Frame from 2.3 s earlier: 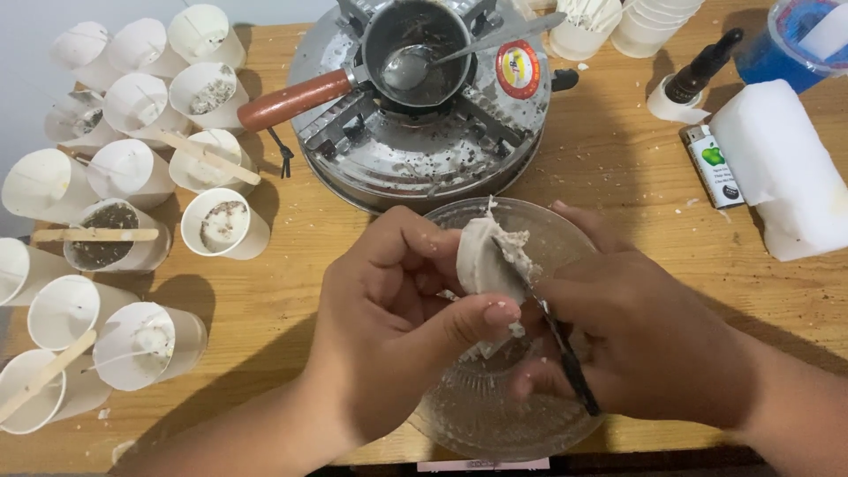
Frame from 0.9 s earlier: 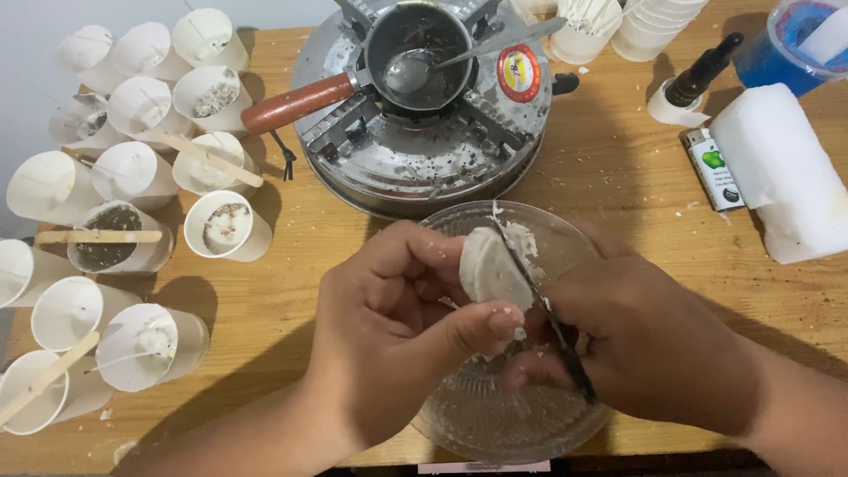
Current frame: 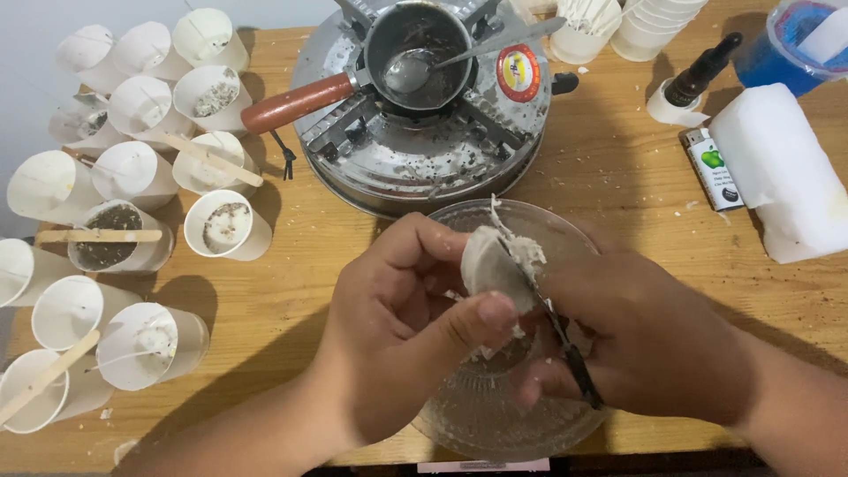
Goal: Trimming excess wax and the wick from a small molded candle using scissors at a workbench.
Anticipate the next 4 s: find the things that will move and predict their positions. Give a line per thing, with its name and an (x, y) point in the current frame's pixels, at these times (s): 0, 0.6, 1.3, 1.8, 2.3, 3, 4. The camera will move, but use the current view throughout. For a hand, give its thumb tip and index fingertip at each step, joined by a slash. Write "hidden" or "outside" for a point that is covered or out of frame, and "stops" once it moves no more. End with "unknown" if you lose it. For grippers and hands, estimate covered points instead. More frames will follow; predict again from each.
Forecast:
small gray-white molded candle: (496, 270) (497, 275) (500, 278) (501, 280) (504, 285) (464, 273) (478, 285)
left hand: (503, 305)/(484, 273) (505, 318)/(481, 278) (512, 321)/(485, 282) (515, 327)/(485, 283) (515, 327)/(492, 285) (436, 253)/(481, 216) (457, 259)/(463, 267)
right hand: (514, 398)/(534, 321) (506, 382)/(514, 321) (501, 383)/(552, 336) (504, 378)/(564, 337) (504, 384)/(551, 333) (512, 380)/(539, 328) (500, 385)/(545, 338)

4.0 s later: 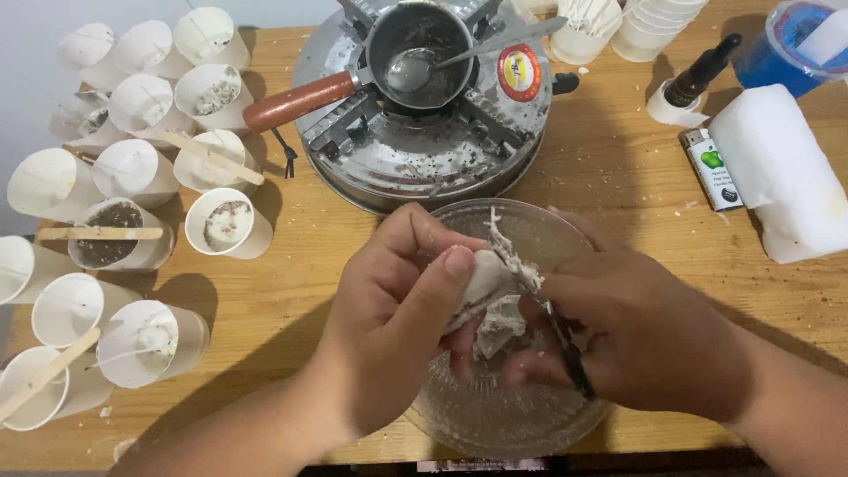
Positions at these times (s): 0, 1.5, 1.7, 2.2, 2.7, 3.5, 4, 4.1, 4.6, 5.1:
small gray-white molded candle: (480, 282) (460, 276) (462, 275) (474, 278) (459, 269) stops
left hand: (460, 256)/(465, 265) (437, 234)/(448, 267) (441, 233)/(448, 264) (456, 245)/(456, 263) (441, 233)/(438, 267) (433, 225)/(461, 242) (434, 232)/(463, 242) (434, 230)/(463, 242) (431, 230)/(456, 240) (427, 228)/(455, 238)
right hand: (502, 382)/(546, 335) (517, 333)/(548, 325) (509, 353)/(550, 338) (513, 354)/(542, 337) (510, 339)/(553, 332) (499, 353)/(545, 337) (505, 346)/(552, 339) (505, 352)/(548, 340) stops

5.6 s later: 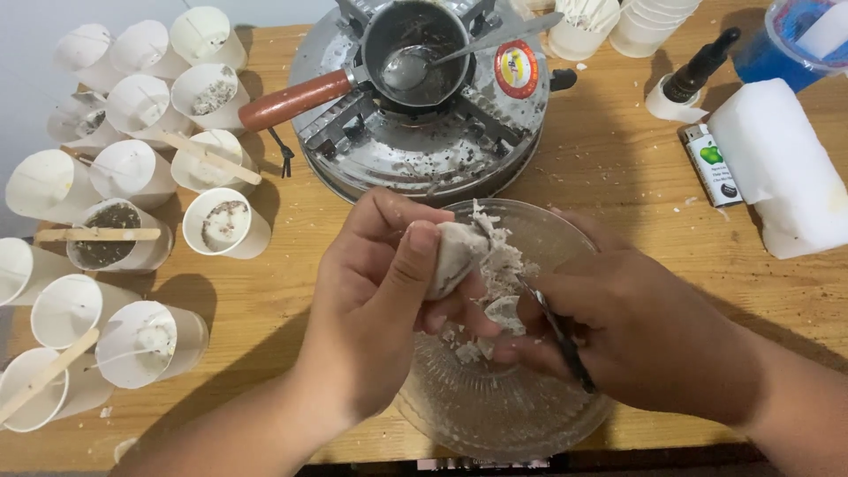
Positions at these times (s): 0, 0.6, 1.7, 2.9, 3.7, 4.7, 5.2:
small gray-white molded candle: (457, 256) (456, 259) (457, 249) (457, 246) (463, 254) (475, 260) (462, 246)
left hand: (424, 226)/(440, 238) (426, 226)/(444, 236) (430, 236)/(462, 214) (472, 286)/(417, 245) (480, 293)/(439, 238) (486, 296)/(454, 237) (478, 280)/(442, 213)
right hand: (496, 358)/(549, 334) (497, 373)/(547, 338) (501, 362)/(542, 327) (504, 360)/(551, 327) (501, 374)/(548, 333) (520, 384)/(543, 329) (505, 368)/(547, 330)

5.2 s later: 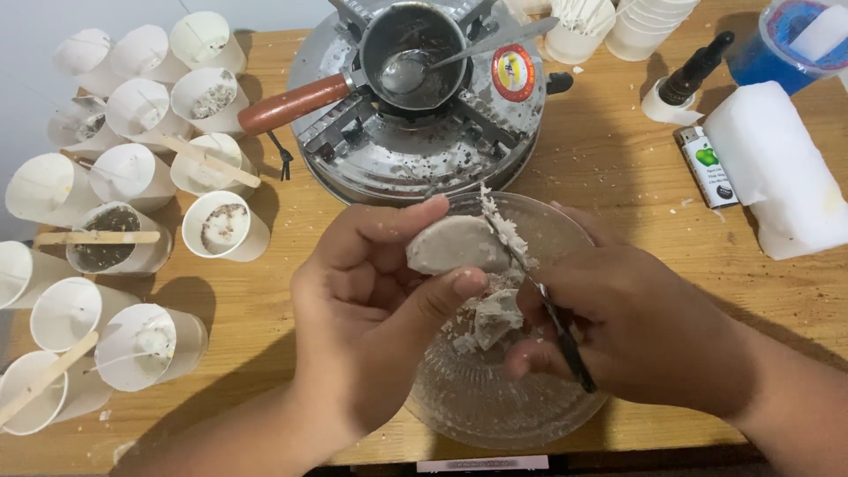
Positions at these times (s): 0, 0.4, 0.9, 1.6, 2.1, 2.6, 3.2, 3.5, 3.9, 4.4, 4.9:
small gray-white molded candle: (458, 246) (469, 256) (468, 255) (461, 248) (467, 250) (469, 250) (473, 253) (469, 249) (472, 253) (485, 227) (477, 245)
left hand: (475, 281)/(439, 215) (485, 290)/(461, 216) (484, 290)/(464, 211) (479, 279)/(442, 206) (481, 283)/(453, 217) (483, 283)/(458, 213) (486, 285)/(466, 211) (479, 283)/(460, 210) (487, 286)/(473, 210) (491, 242)/(495, 184) (481, 268)/(480, 195)
right hand: (502, 368)/(543, 329) (512, 401)/(539, 332) (500, 374)/(545, 334) (504, 379)/(546, 331) (499, 379)/(545, 329) (504, 379)/(542, 330) (499, 372)/(542, 325) (503, 365)/(547, 327) (499, 369)/(547, 329) (517, 366)/(546, 321) (503, 360)/(542, 319)

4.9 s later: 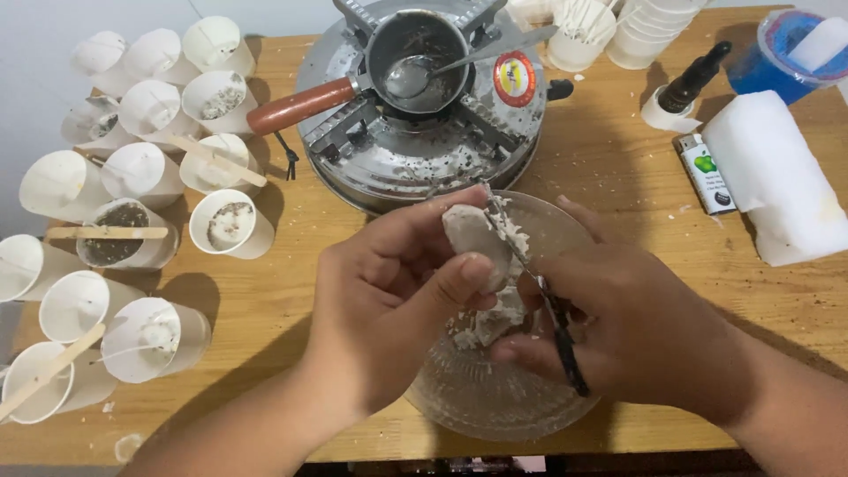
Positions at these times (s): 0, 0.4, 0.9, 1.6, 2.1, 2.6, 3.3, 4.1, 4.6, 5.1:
left hand: (479, 266)/(479, 196) (480, 269)/(475, 201) (475, 266)/(466, 195) (473, 264)/(467, 194) (465, 254)/(464, 191) (468, 259)/(471, 199) (472, 261)/(477, 210) (466, 258)/(472, 217) (484, 271)/(489, 224) (483, 267)/(494, 252)
right hand: (500, 359)/(539, 319) (498, 353)/(547, 319) (498, 356)/(550, 325) (502, 352)/(548, 320) (497, 365)/(547, 323) (503, 366)/(546, 325) (501, 367)/(544, 324) (495, 361)/(547, 325) (497, 359)/(528, 320) (500, 361)/(506, 303)

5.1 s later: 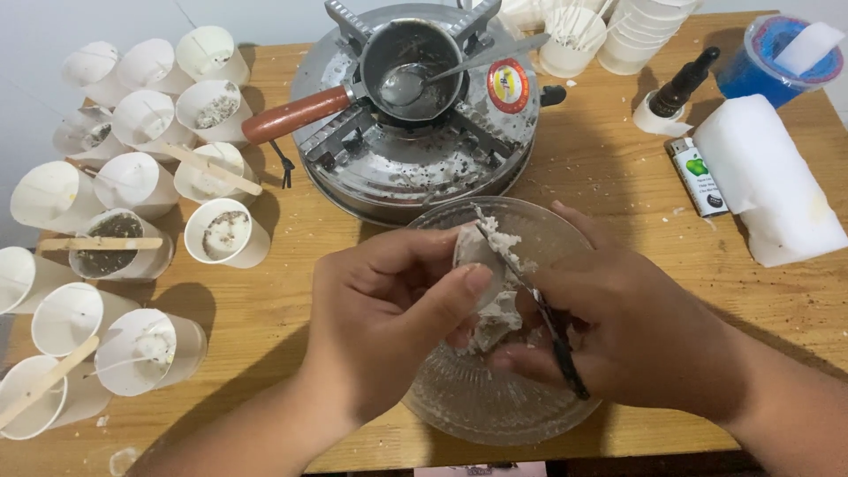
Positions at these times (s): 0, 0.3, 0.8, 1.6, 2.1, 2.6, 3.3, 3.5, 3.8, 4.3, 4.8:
small gray-white molded candle: (477, 262) (477, 262) (476, 261) (463, 254) (461, 261) (455, 263) (466, 257) (457, 260) (446, 266) stops
left hand: (480, 273)/(491, 257) (478, 275)/(488, 255) (478, 269)/(492, 233) (470, 264)/(474, 216) (476, 272)/(479, 227) (478, 273)/(482, 226) (477, 279)/(459, 211) (478, 283)/(442, 235) (476, 284)/(430, 249) (477, 285)/(424, 265) (475, 280)/(432, 255)
right hand: (499, 366)/(503, 307) (494, 363)/(550, 334) (496, 356)/(546, 332) (500, 368)/(537, 321) (494, 359)/(546, 329) (497, 367)/(529, 324) (513, 365)/(535, 319) (513, 367)/(536, 323) (495, 364)/(536, 326) (495, 368)/(544, 329) (498, 375)/(543, 331)

